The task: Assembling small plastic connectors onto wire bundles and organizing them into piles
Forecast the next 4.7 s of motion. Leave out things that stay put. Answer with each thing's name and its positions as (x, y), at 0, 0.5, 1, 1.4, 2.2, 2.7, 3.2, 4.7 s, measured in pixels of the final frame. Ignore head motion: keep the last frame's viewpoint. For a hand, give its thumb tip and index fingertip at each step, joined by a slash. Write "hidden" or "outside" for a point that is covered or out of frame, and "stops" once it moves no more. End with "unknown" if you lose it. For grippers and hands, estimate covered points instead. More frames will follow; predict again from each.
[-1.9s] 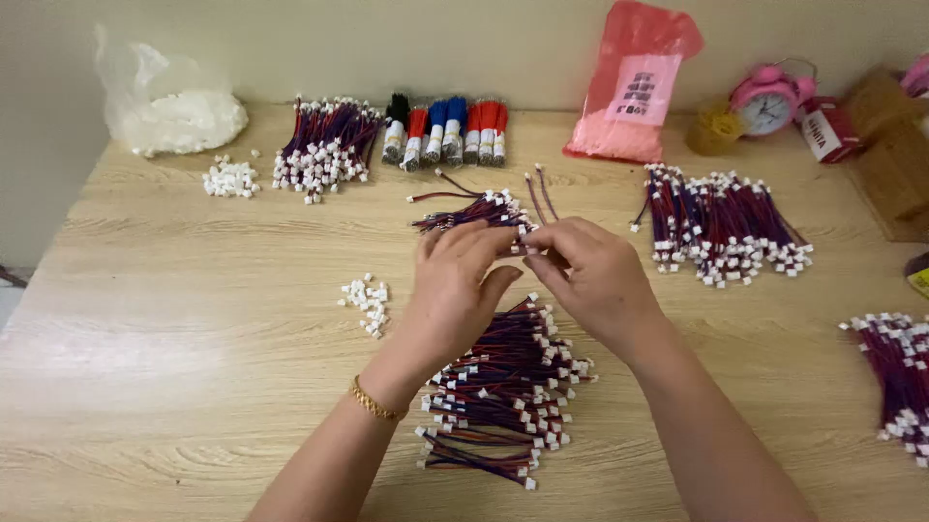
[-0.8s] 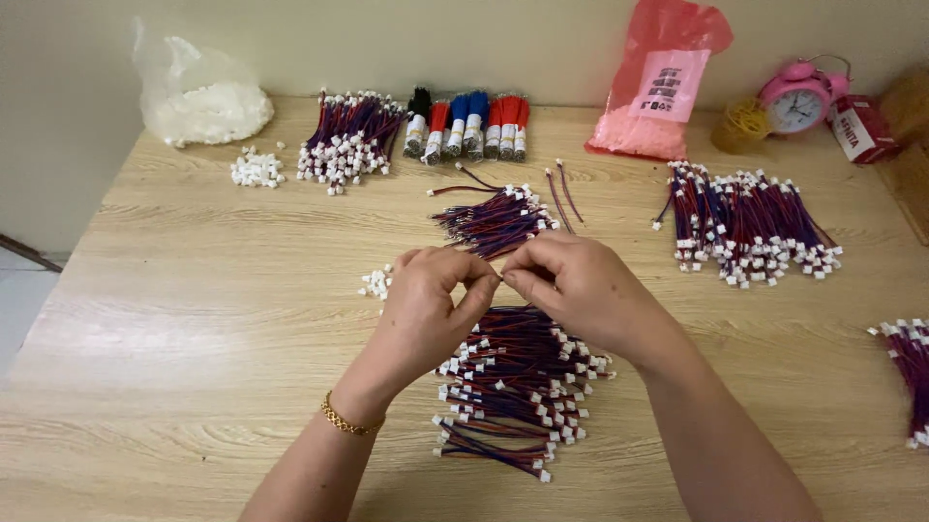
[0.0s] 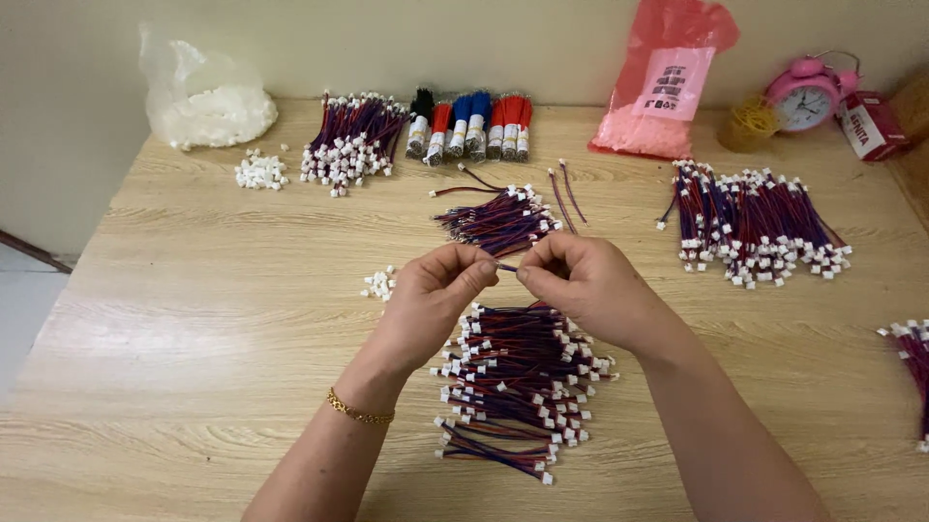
red and blue wire pair with white plug: (512, 270) (514, 263) (491, 282) (454, 278) (473, 307) (507, 303) stops
left hand: (491, 264)/(497, 263) (492, 262)/(497, 264) (482, 285)/(486, 283) (402, 290)/(397, 277) (422, 312)/(419, 303) (488, 310)/(483, 296) (479, 310)/(484, 294) (483, 304)/(487, 293)
right hand: (522, 280)/(522, 278) (522, 272)/(524, 264) (499, 284)/(498, 282) (460, 280)/(458, 286) (477, 310)/(477, 313) (506, 311)/(511, 313) stops

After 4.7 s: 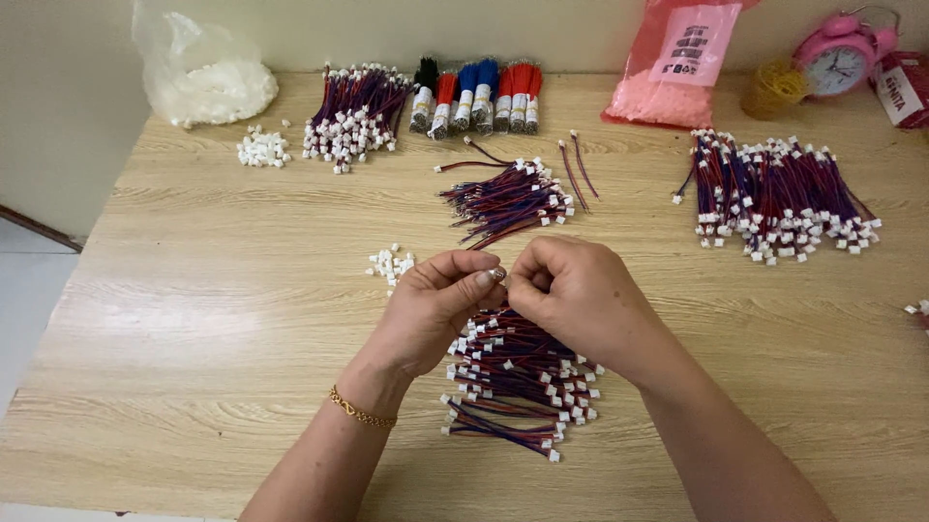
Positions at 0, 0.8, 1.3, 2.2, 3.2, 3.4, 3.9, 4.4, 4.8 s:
left hand: (489, 277)/(493, 265) (493, 278)/(496, 267) (495, 273)/(497, 264) (487, 266)/(497, 252) (509, 273)/(512, 262) (505, 287)/(508, 279) (550, 428)/(567, 297) (599, 464)/(615, 327) (497, 261)/(482, 187)
right hand: (509, 282)/(517, 290) (510, 278)/(513, 285) (508, 271)/(508, 277) (516, 262)/(528, 270) (516, 268)/(531, 275) (520, 289)/(528, 290) (504, 358)/(535, 282) (466, 513)/(450, 471) (550, 210)/(534, 194)

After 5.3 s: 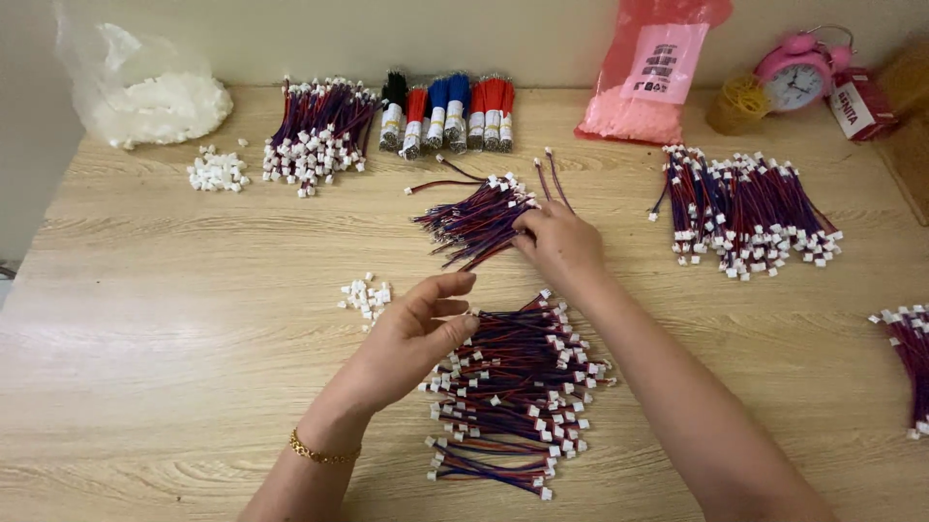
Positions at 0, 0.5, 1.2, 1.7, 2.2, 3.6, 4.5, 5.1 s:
red and blue wire pair with white plug: (491, 254) (499, 253) (540, 221) (545, 269) (529, 272) (483, 279) (471, 286) (475, 289)
left hand: (477, 325)/(473, 284) (482, 331)/(482, 290) (534, 267)/(525, 216) (515, 282)/(526, 278) (473, 288)/(481, 288) (461, 286)/(468, 285) (387, 299)/(379, 283) (394, 289)/(389, 284)
right hand: (517, 242)/(515, 229) (529, 254)/(528, 240) (554, 224)/(544, 225) (573, 258)/(560, 230) (548, 260)/(546, 245) (496, 285)/(492, 275) (478, 292)/(476, 292) (485, 293)/(484, 295)

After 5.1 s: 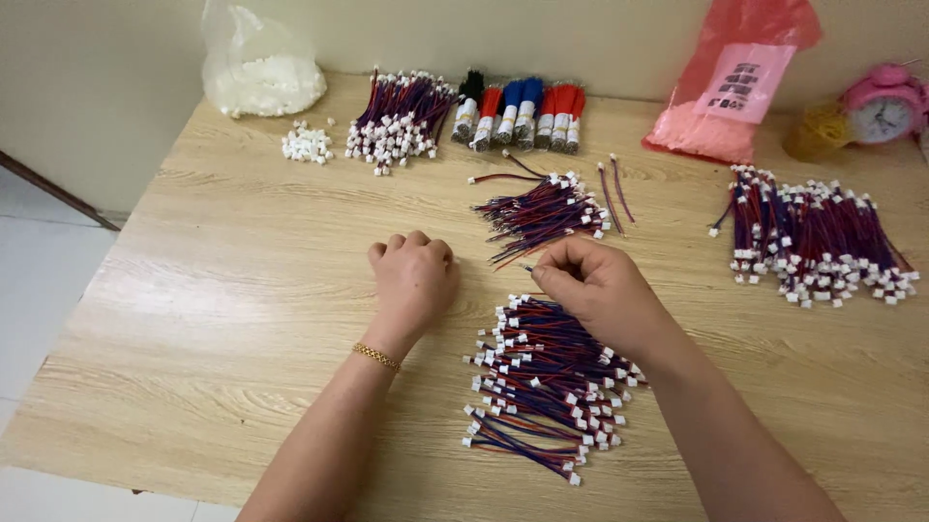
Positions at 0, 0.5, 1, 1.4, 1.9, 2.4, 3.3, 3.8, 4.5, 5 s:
red and blue wire pair with white plug: (531, 270) (544, 272) (554, 272) (557, 276) (556, 274) (551, 277) (549, 284) (547, 269) (560, 268) (560, 275)
small white plastic connector: hidden hidden (521, 255) (527, 257) (534, 267) (533, 272) (540, 279) (537, 269) stops
left hand: (449, 268)/(445, 262) (474, 260)/(472, 253) (518, 257)/(526, 247) (525, 258)/(527, 248) (525, 273)/(527, 261) (525, 276)/(528, 264) (534, 279)/(536, 269) (532, 269)/(536, 260) (529, 267)/(537, 258) (535, 272)/(541, 262)
right hand: (541, 274)/(540, 276) (550, 277)/(549, 280) (561, 280)/(560, 283) (564, 283)/(564, 286) (563, 279)/(564, 282) (556, 282)/(559, 286) (552, 284)/(559, 293) (556, 272)/(552, 279) (563, 279)/(573, 284) (566, 280)/(574, 287)

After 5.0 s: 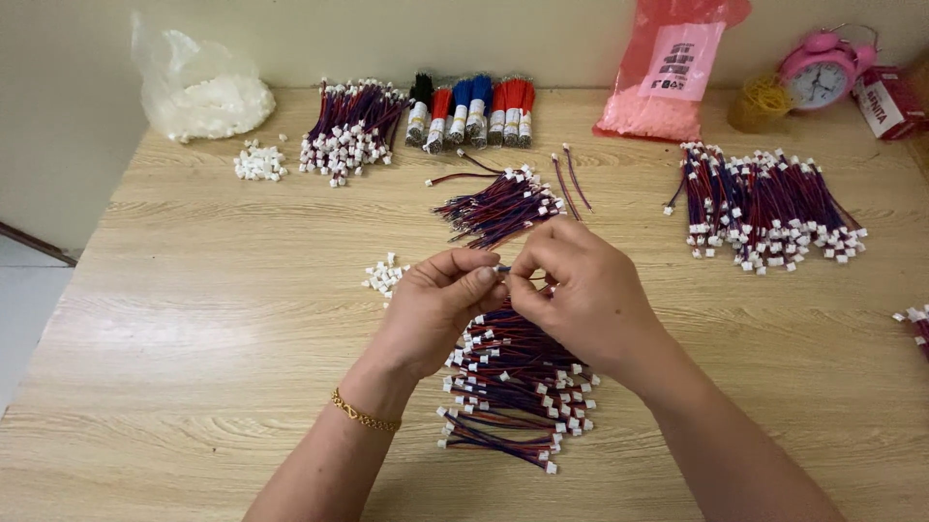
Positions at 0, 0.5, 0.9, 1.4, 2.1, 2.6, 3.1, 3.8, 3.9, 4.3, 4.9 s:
red and blue wire pair with white plug: hidden hidden (493, 245) (494, 236) (532, 263) (547, 257) (508, 272) (504, 267) (505, 267) (505, 272) (509, 307)
left hand: (489, 270)/(495, 260) (492, 283)/(494, 273) (488, 307)/(492, 296) (476, 266)/(482, 248) (534, 266)/(537, 269) (485, 273)/(491, 277) (496, 274)/(504, 279) (485, 267)/(488, 265) (486, 266)/(490, 266) (482, 265)/(493, 267) (481, 297)/(495, 294)
right hand: (514, 276)/(521, 283) (534, 284)/(539, 289) (530, 238)/(533, 226) (526, 243)/(536, 240) (534, 263)/(528, 246) (610, 232)/(605, 241) (515, 270)/(515, 265) (518, 272)/(521, 279) (518, 274)/(521, 279) (517, 280)/(517, 288) (524, 321)/(526, 328)

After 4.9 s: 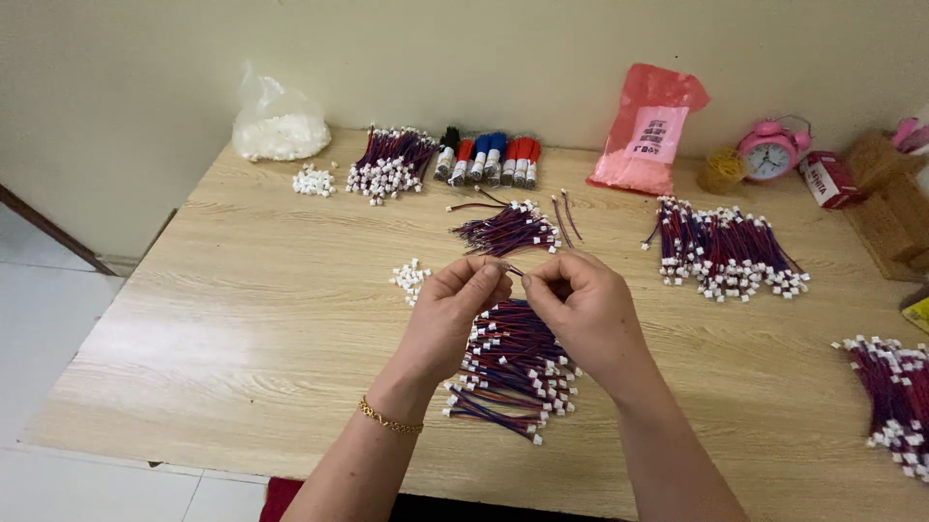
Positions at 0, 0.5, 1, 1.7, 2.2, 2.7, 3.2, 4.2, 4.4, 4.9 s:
red and blue wire pair with white plug: (517, 271) (512, 270) (505, 240) (491, 225) (468, 293) (486, 278) (493, 267) (485, 281) stops
left hand: (496, 267)/(506, 268) (492, 267)/(501, 275) (489, 238)/(497, 248) (478, 228)/(484, 233) (456, 289)/(459, 299) (428, 277)/(425, 272) (441, 268)/(445, 264) (465, 278)/(480, 277) (463, 278)/(478, 278) (470, 284)/(481, 281)
right hand: (527, 280)/(528, 287) (525, 275)/(522, 280) (514, 250)/(514, 252) (501, 222)/(496, 216) (476, 301)/(482, 309) (490, 284)/(494, 288) (496, 273)/(498, 278) (491, 291)/(491, 296) stops

